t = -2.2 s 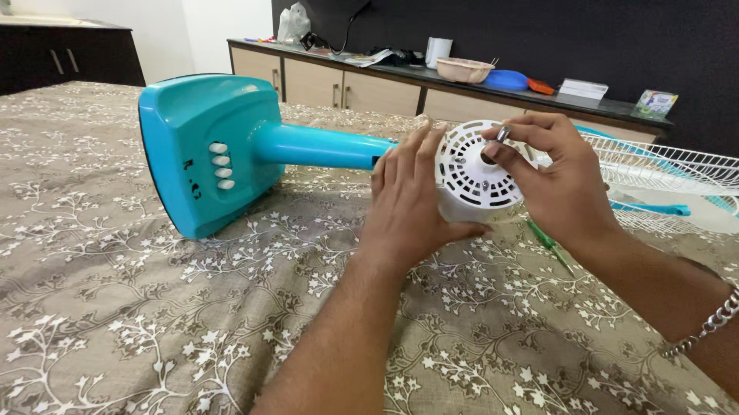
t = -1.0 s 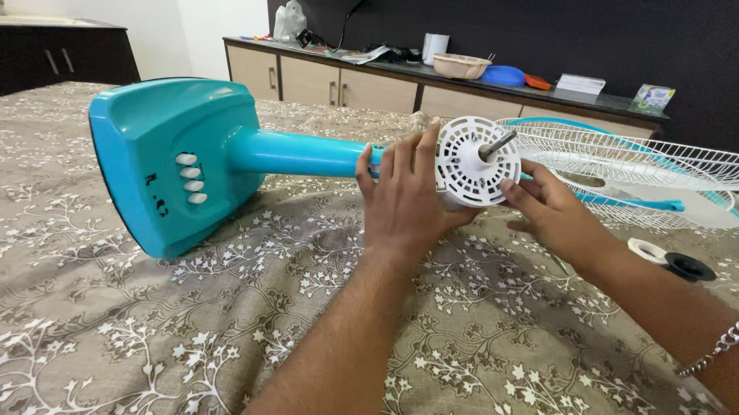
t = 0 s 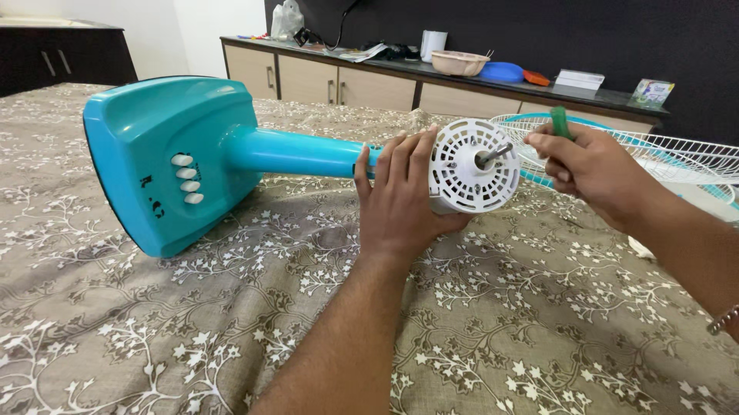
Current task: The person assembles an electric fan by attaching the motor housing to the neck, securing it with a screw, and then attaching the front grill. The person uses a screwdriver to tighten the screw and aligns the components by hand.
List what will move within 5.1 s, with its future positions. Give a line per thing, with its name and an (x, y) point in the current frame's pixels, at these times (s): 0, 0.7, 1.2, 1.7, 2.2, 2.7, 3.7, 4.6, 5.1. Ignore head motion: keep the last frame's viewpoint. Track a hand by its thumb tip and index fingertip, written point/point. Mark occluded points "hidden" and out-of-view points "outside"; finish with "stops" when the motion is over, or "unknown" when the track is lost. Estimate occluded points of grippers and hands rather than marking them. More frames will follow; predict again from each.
green screwdriver: (561, 134) (516, 129) (565, 87) (545, 123) (525, 133) (522, 129) (527, 125) (517, 118) (505, 118)
right hand: (542, 145)/(530, 149) (482, 142)/(484, 140) (574, 68)/(542, 95) (546, 126)/(539, 116) (518, 141)/(530, 123) (519, 134)/(532, 118) (523, 131)/(551, 98) (536, 125)/(545, 54) (517, 115)/(510, 66)

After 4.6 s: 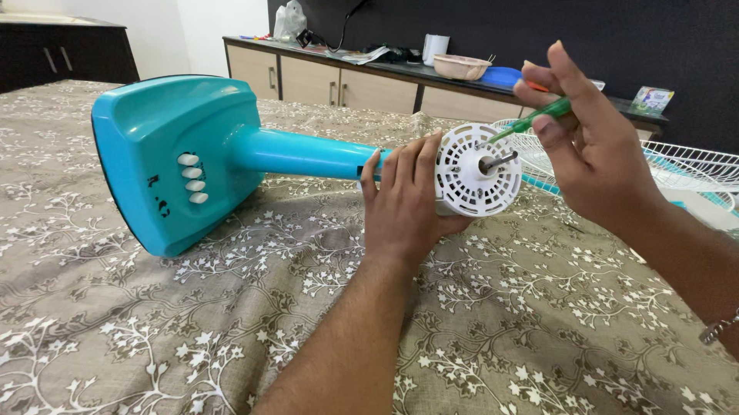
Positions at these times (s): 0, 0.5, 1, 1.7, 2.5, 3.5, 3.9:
green screwdriver: (527, 123) (514, 123) (509, 126) (517, 127) (514, 121) (569, 236) (585, 252)
right hand: (542, 131)/(552, 61) (523, 120)/(518, 72) (521, 129)/(517, 85) (531, 123)/(522, 79) (506, 121)/(519, 98) (552, 242)/(553, 214) (569, 228)/(578, 215)

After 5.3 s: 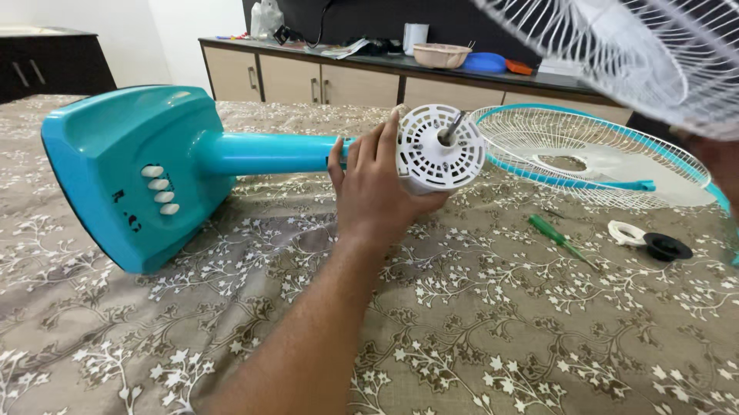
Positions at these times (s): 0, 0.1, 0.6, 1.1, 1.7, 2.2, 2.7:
teal table fan body with white motor housing: (248, 153) (247, 150) (247, 150) (251, 151) (250, 153) (245, 155) (221, 145)
white wire fan grill: (629, 40) (548, 35) (445, 133) (438, 136) (432, 143) (426, 153) (426, 140)
left hand: (448, 205)/(390, 113) (447, 194)/(387, 112) (443, 175)/(390, 117) (437, 170)/(390, 120) (425, 156)/(388, 121) (408, 149)/(382, 126) (235, 103)/(282, 108)
right hand: (635, 152)/(670, 136) (624, 197)/(658, 185) (589, 303)/(607, 284) (597, 305)/(588, 283) (559, 261)/(540, 186) (457, 131)/(449, 116) (452, 114)/(445, 99)

